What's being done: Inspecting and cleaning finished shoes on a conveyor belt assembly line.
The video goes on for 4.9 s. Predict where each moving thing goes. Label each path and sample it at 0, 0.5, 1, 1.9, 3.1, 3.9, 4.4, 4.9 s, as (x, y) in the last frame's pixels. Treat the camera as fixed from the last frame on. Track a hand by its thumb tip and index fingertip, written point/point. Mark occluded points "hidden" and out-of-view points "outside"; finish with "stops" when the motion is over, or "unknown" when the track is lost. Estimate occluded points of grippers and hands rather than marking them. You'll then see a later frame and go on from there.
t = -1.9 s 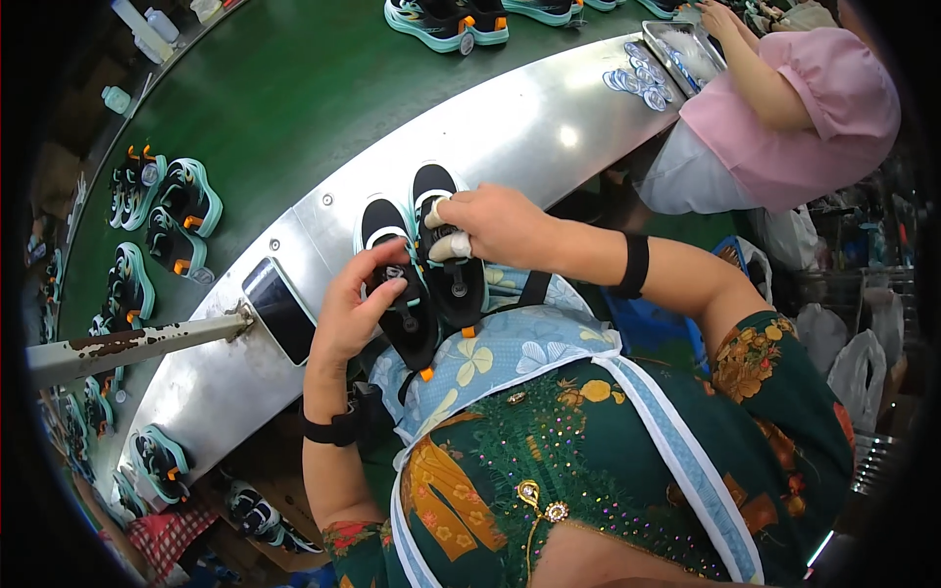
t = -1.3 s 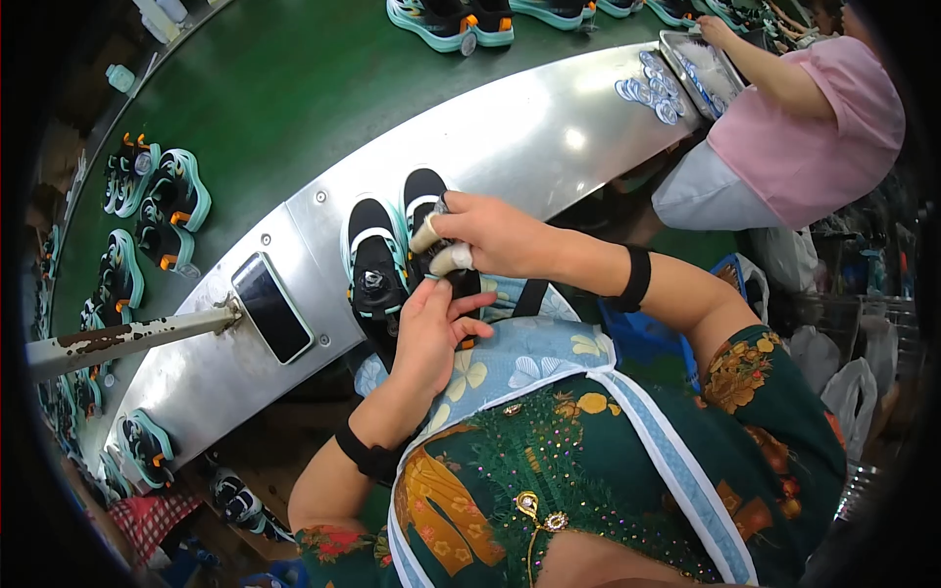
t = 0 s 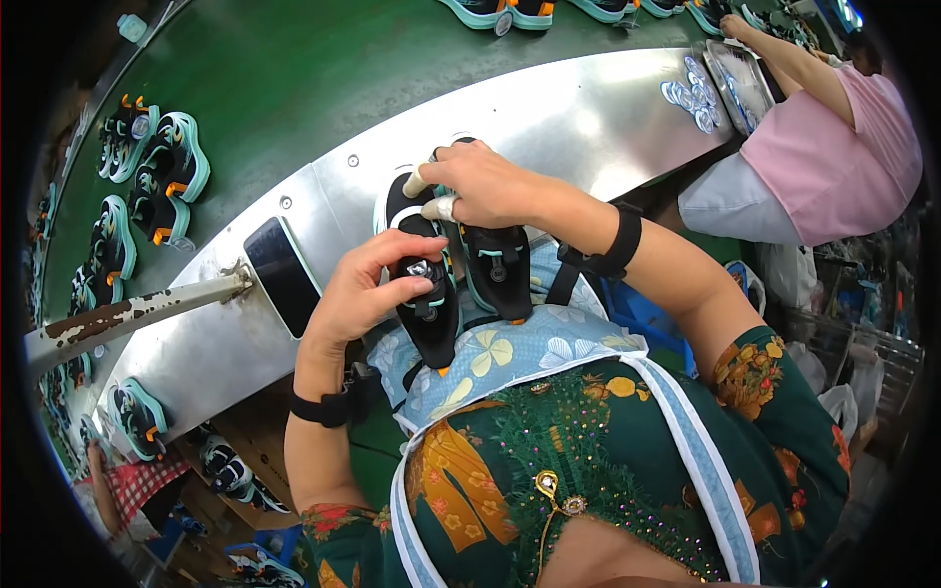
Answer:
black and mint sneaker: (423, 279) (423, 269) (431, 245) (450, 228) (232, 112) stops
black and mint sneaker: (493, 250) (493, 250) (493, 250) (518, 211) (263, 56) stops
black and mint sneaker: (473, 10) (473, 10) (473, 10) (473, 10) (407, 157) (416, 170) (416, 170) (440, 194)
black and mint sneaker: (529, 10) (529, 10) (529, 10) (529, 10) (496, 160) (513, 232) (511, 204) (522, 221)
left hand: (429, 292)/(438, 246) (433, 287)/(429, 209) (456, 274)/(408, 211) (509, 319)/(513, 273) (405, 216)/(377, 197) (463, 225)/(471, 244) (512, 240)/(501, 255) (398, 198)/(394, 202)
right hand: (438, 205)/(415, 191) (439, 202)/(424, 184) (432, 273)/(417, 248) (547, 195)/(530, 165) (501, 299)/(465, 259) (526, 224)/(493, 202) (520, 223)/(509, 194) (461, 194)/(423, 189)

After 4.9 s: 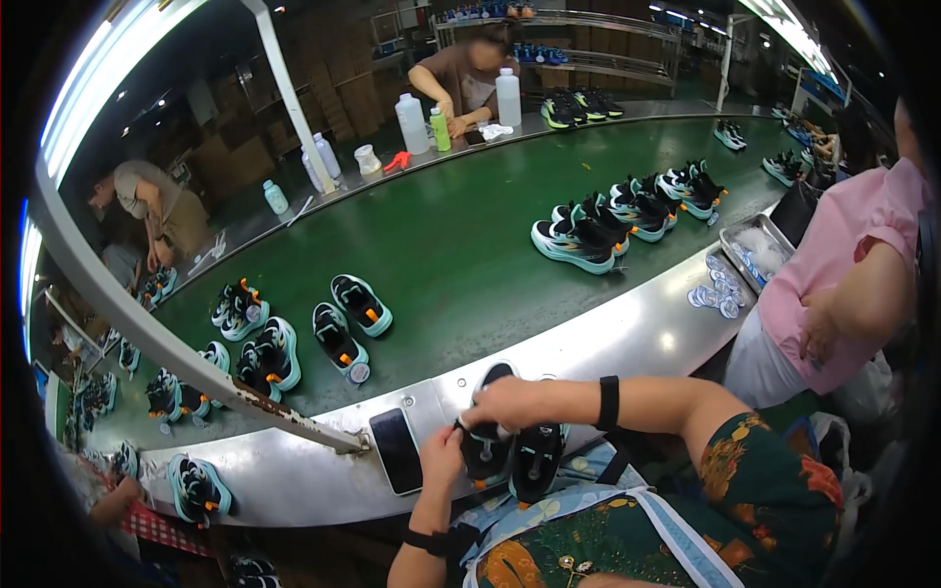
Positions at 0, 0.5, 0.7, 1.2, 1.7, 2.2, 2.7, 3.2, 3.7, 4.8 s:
black and mint sneaker: (490, 426) (495, 432) (496, 428) (517, 443) (523, 444) (533, 439) (536, 439) (534, 424) (534, 424) (542, 436)
black and mint sneaker: (538, 453) (538, 453) (552, 444) (564, 429) (569, 430) (580, 423) (576, 425) (581, 409) (580, 408) (444, 288)
left hand: (458, 426)/(456, 428) (487, 441)/(480, 446) (512, 484)/(506, 471) (535, 450)/(524, 440) (529, 450)/(527, 428) (544, 447)/(547, 419) (541, 437)/(547, 417) (587, 428)/(601, 425) (591, 425)/(608, 427) (551, 437)/(558, 409)
right hand: (502, 427)/(473, 422) (497, 434)/(494, 415) (530, 435)/(520, 417) (557, 431)/(560, 414) (570, 432)/(567, 416) (581, 424)/(581, 402) (574, 418)/(573, 398) (593, 422)/(577, 399) (592, 410)/(585, 391) (555, 398)/(535, 379)

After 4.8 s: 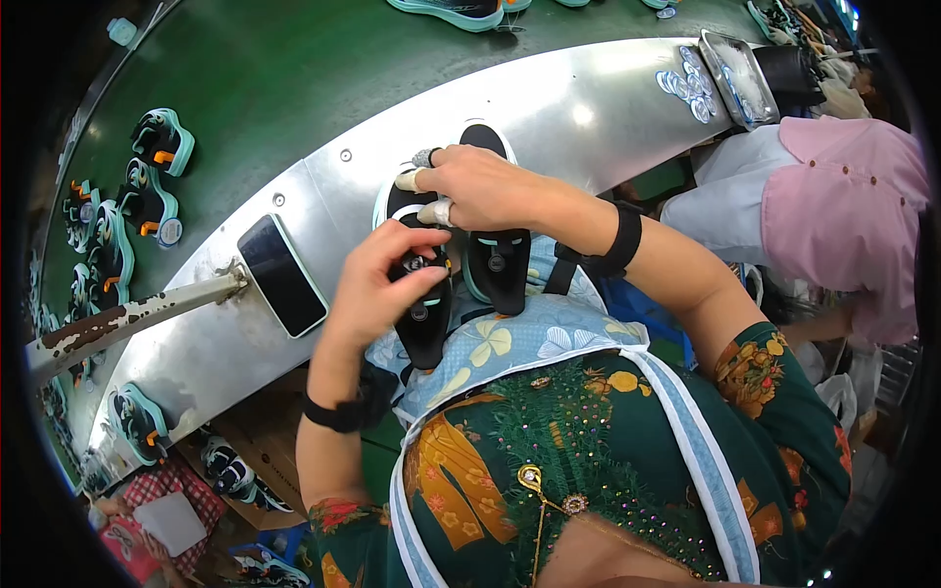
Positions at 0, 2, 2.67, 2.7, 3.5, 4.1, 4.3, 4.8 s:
black and mint sneaker: (418, 276) (232, 86) stops
black and mint sneaker: (445, 10) outside (439, 147) stops
black and mint sneaker: hidden outside (527, 185) (539, 187) (499, 168) (499, 167) (506, 181) (510, 171)
left hand: (431, 277)/(438, 234) (346, 117)/(346, 93) (384, 219)/(373, 201) (378, 227)/(375, 207) (458, 194)/(452, 191) (462, 190)/(458, 183) (464, 182)/(455, 180) (468, 173)/(455, 173)
right hand: (434, 211)/(404, 184) (489, 23)/outside (547, 285)/(487, 243) (574, 276)/(509, 237) (573, 177)/(534, 126) (508, 165)/(461, 139) (544, 169)/(498, 149) (525, 170)/(497, 132)

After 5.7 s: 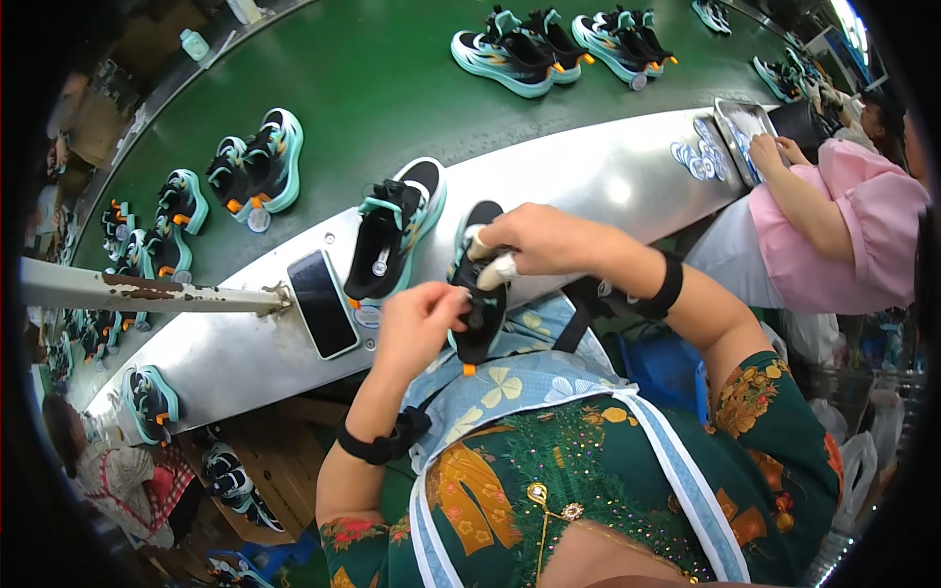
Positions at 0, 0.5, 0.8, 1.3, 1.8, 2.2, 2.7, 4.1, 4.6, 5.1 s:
black and mint sneaker: (393, 231) (432, 265) (438, 257) (440, 273) (457, 280) (468, 283) (479, 267) (503, 250) stops
black and mint sneaker: (478, 287) (490, 299) (490, 299) (508, 287) (519, 283) (523, 288) (537, 277) (554, 265) (559, 260) (563, 254)
left hand: (459, 290)/(463, 298) (396, 248)/(399, 265) (430, 262)/(428, 283) (477, 331)/(460, 320) (468, 274)/(460, 253) (480, 278)/(480, 266) (487, 264)/(484, 240) (551, 290)/(561, 303) (557, 290)/(570, 296) (560, 284)/(572, 292)
right hand: (493, 280)/(477, 256) (454, 268)/(415, 245) (462, 260)/(427, 234) (505, 273)/(489, 251) (527, 293)/(530, 270) (524, 303)/(525, 278) (530, 280)/(526, 259) (555, 282)/(536, 256) (555, 277)/(548, 260) (577, 276)/(557, 249)

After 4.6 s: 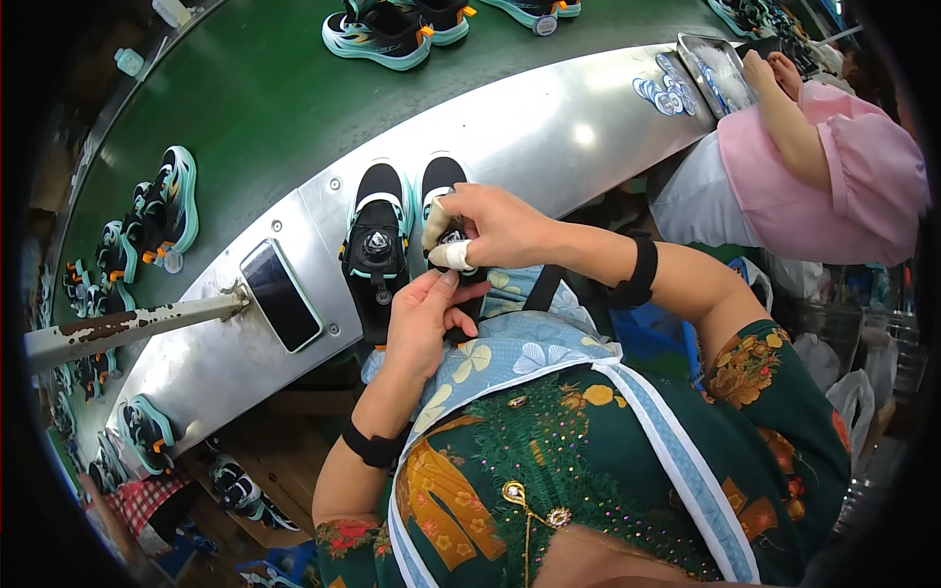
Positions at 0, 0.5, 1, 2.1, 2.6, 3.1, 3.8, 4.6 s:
black and mint sneaker: (376, 245) (376, 245) (395, 247) (409, 267) (414, 272) (412, 269) (407, 237) (217, 173)
black and mint sneaker: (448, 238) (452, 231) (466, 238) (466, 238) (466, 238) (466, 238) (466, 238) (263, 132)
left hand: (451, 271)/(471, 274) (452, 265)/(471, 269) (402, 245)/(383, 217) (407, 272)/(412, 240) (408, 279)/(421, 232) (409, 278)/(412, 246) (425, 268)/(378, 233) (233, 128)/(233, 151)
right hand: (442, 260)/(434, 242) (470, 253)/(442, 227) (436, 186)/(398, 157) (419, 199)/(381, 194) (419, 200)/(384, 198) (420, 197)/(385, 191) (412, 239)/(403, 214) (518, 197)/(508, 193)

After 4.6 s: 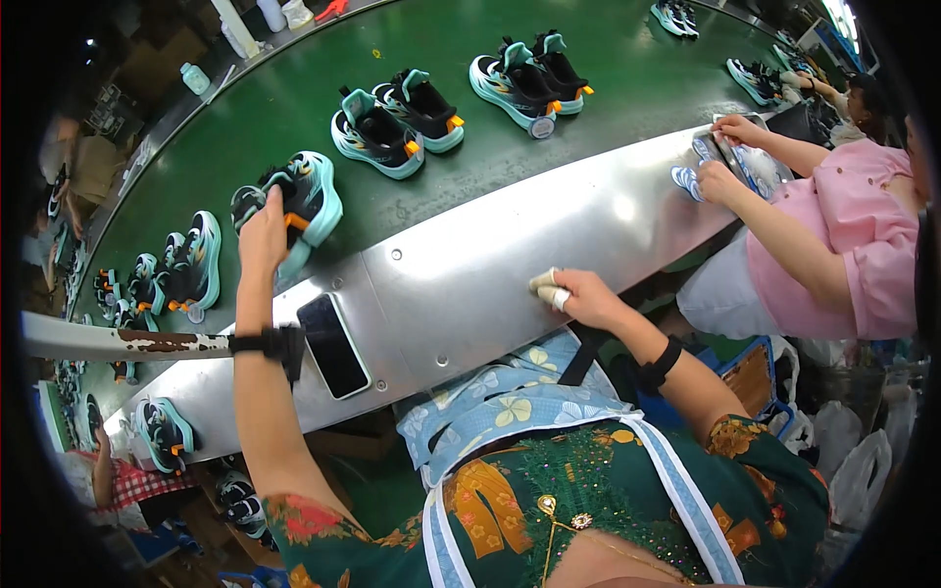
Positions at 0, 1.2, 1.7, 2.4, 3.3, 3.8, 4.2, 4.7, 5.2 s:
black and mint sneaker: (262, 220) (227, 235) stops
black and mint sneaker: (306, 198) (267, 199) stops
black and mint sneaker: (375, 138) (375, 138) (375, 138) (429, 315) (434, 324) (438, 323) (438, 328) (435, 323) (444, 328)
black and mint sneaker: (421, 112) (504, 317) (508, 322) (504, 348) (509, 336) (511, 329) stops
left hand: (276, 193)/(276, 212) (498, 363)/(503, 357) (497, 352)/(489, 361) (403, 316)/(402, 295) (386, 328)/(386, 314) (451, 316)/(446, 295) (444, 316)/(445, 289) (445, 312)/(447, 281) (444, 306)/(458, 276)
right hand: (547, 294)/(539, 288) (514, 327)/(476, 298) (522, 348)/(491, 316) (456, 318)/(397, 298) (504, 345)/(476, 320) (507, 333)/(508, 308) (506, 350)/(510, 322) (506, 336)/(512, 311) (503, 332)/(509, 315)

